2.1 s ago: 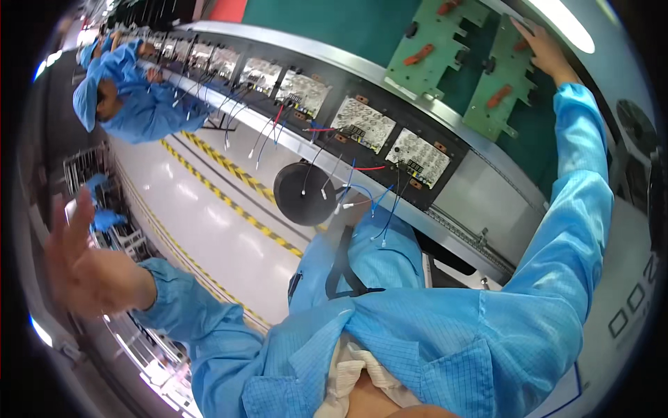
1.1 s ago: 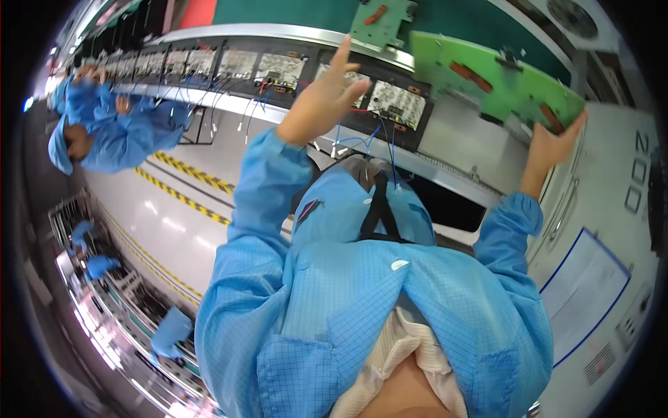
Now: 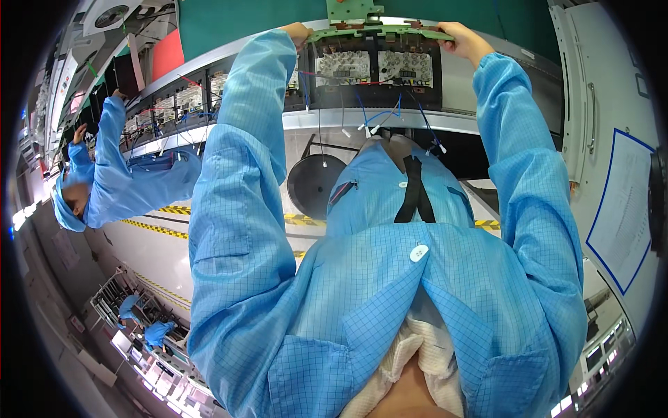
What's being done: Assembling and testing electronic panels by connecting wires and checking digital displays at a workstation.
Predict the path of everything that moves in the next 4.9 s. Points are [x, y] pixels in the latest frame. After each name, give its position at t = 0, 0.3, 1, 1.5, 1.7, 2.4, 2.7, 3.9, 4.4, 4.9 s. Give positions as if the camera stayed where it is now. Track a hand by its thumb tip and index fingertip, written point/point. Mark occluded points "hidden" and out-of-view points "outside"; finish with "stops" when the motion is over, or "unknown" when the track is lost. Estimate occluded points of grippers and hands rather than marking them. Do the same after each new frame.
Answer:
green fixture plate with orange clamps: [378, 30] [375, 35] [378, 43] [376, 55] [377, 59] [384, 55] [387, 57] [398, 49] [384, 60] [385, 62]
red, blue and black wire bundle with white connectors: [353, 110] [353, 110] [353, 110] [353, 110] [353, 110] [329, 87] [325, 97] [329, 86] [356, 100] [356, 100]
left hand: [315, 28]/[302, 41] [314, 33]/[302, 47] [316, 40]/[307, 53] [317, 46]/[316, 35] [318, 48]/[316, 37] [319, 48]/[317, 36] [329, 47]/[324, 40] [332, 55]/[321, 35] [323, 57]/[318, 38] [326, 62]/[331, 33]
right hand: [434, 24]/[431, 31] [430, 27]/[425, 33] [429, 36]/[427, 31] [431, 45]/[429, 35] [432, 47]/[432, 35] [347, 84]/[335, 72] [335, 95]/[336, 91] [332, 74]/[332, 69] [461, 55]/[456, 42] [384, 108]/[377, 103]

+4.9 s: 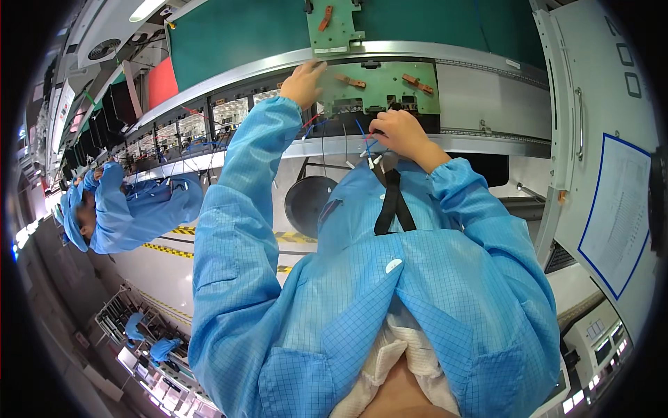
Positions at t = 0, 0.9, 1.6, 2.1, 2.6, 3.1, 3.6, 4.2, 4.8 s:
green fixture plate with orange clamps: [378, 86] [375, 87] [383, 83] [388, 83] [391, 83] [388, 89] [396, 83] [391, 83] [388, 82]
left hand: [322, 90]/[325, 61] [323, 112]/[328, 68] [343, 107]/[346, 76] [353, 85]/[351, 65] [356, 89]/[355, 68] [355, 97]/[355, 74] [357, 91]/[359, 71] [359, 88]/[353, 63] [349, 86]/[350, 69]
right hand: [379, 135]/[372, 130] [421, 75]/[418, 60] [423, 81]/[416, 67] [429, 78]/[425, 66] [431, 78]/[425, 67] [431, 84]/[427, 72] [434, 81]/[430, 68] [433, 78]/[427, 63] [427, 77]/[419, 63]

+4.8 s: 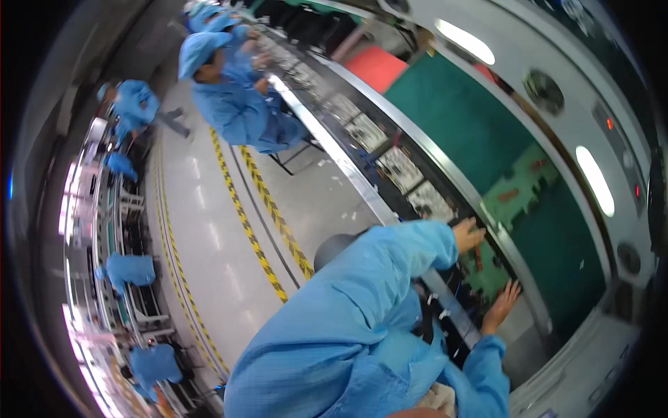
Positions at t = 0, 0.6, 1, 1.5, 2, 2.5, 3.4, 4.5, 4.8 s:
red, blue and black wire bundle with white connectors: [469, 288] [469, 288] [464, 292] [458, 297] [443, 262] [447, 261] hidden [461, 302] [471, 307]
left hand: [468, 243]/[481, 236] [441, 262]/[479, 246] [454, 257]/[480, 250] [451, 273]/[456, 267] [403, 253]/[406, 245] [427, 281]/[438, 257] [317, 330]/[328, 317] [426, 326]/[437, 316] [458, 313]/[463, 311]
right hand: [504, 292]/[510, 280] [501, 293]/[505, 278] [498, 296]/[505, 278] [504, 323]/[508, 311] [464, 312]/[465, 301] [457, 276]/[464, 262] [463, 236]/[459, 217] [509, 370]/[519, 361] [478, 353]/[491, 346]

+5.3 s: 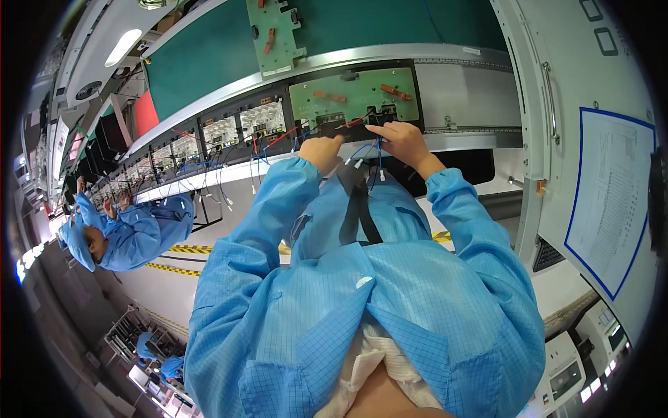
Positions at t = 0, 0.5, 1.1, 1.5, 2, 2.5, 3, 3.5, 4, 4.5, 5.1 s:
blue and black wire bundle with white connectors: [378, 148] [393, 120] [395, 101] [405, 117] [397, 102] [396, 95] [396, 96] [396, 97] [394, 107] [401, 110] [404, 109]
left hand: [341, 159]/[342, 142] [371, 127]/[380, 106] [393, 112]/[396, 102] [393, 119]/[393, 116] [409, 99]/[397, 98] [405, 91]/[394, 85] [396, 99]/[386, 89] [400, 94]/[401, 91] [402, 47]/[401, 35] [406, 60]/[404, 46] [396, 60]/[392, 58]
right hand: [382, 143]/[372, 126] [384, 119]/[382, 115] [389, 115]/[389, 109] [385, 120]/[383, 119] [395, 107]/[391, 117] [398, 107]/[399, 113] [396, 100]/[400, 105] [399, 100]/[399, 105] [394, 126]/[394, 132] [396, 127]/[394, 137] [401, 128]/[403, 131]

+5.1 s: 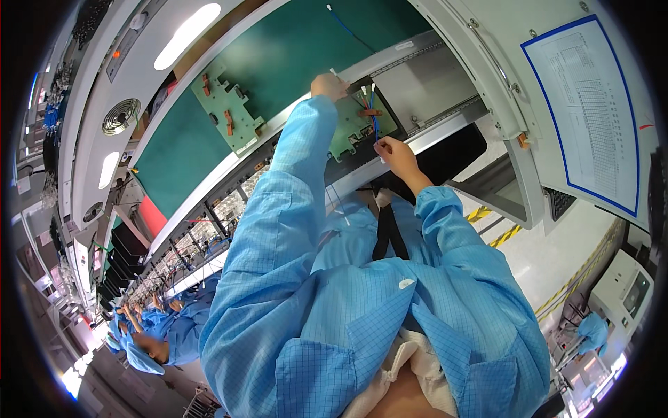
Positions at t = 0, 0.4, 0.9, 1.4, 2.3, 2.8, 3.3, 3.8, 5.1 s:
blue and black wire bundle with white connectors: [375, 125] [377, 123] [379, 122] [384, 123] [385, 114] stops
red, blue and black wire bundle with white connectors: hidden hidden [338, 197] [338, 197] [338, 197] [338, 197] [312, 191] [326, 170] [322, 176]
left hand: [348, 85]/[344, 86] [363, 83]/[358, 84] [367, 87]/[362, 89] [374, 94]/[362, 95] [322, 84]/[316, 65] [334, 221]/[325, 211] [322, 188]/[317, 185] [335, 173]/[333, 169] [341, 205]/[330, 190]
right hand: [377, 147]/[380, 148] [380, 148]/[383, 152] [388, 132]/[386, 147] [391, 136]/[385, 146] [396, 174]/[389, 156] [334, 185]/[321, 166] [327, 173]/[325, 167] [338, 174]/[329, 159] [334, 157]/[331, 155]

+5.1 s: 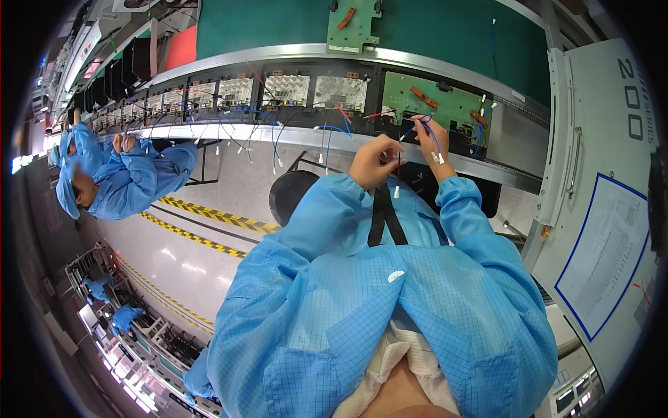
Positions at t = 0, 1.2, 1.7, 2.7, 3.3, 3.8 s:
red, blue and black wire bundle with white connectors: [420, 127] [415, 122] [420, 127] [446, 121] [447, 102] [447, 92]
left hand: [401, 163]/[404, 144] [408, 127]/[410, 113] [410, 109]/[409, 107] [420, 121]/[425, 112] [432, 109]/[422, 101] [429, 105]/[429, 88]
right hand: [417, 121]/[414, 118] [416, 118]/[414, 117] [418, 114]/[415, 113] [403, 116]/[399, 120] [408, 113]/[406, 116] [408, 114]/[411, 118]

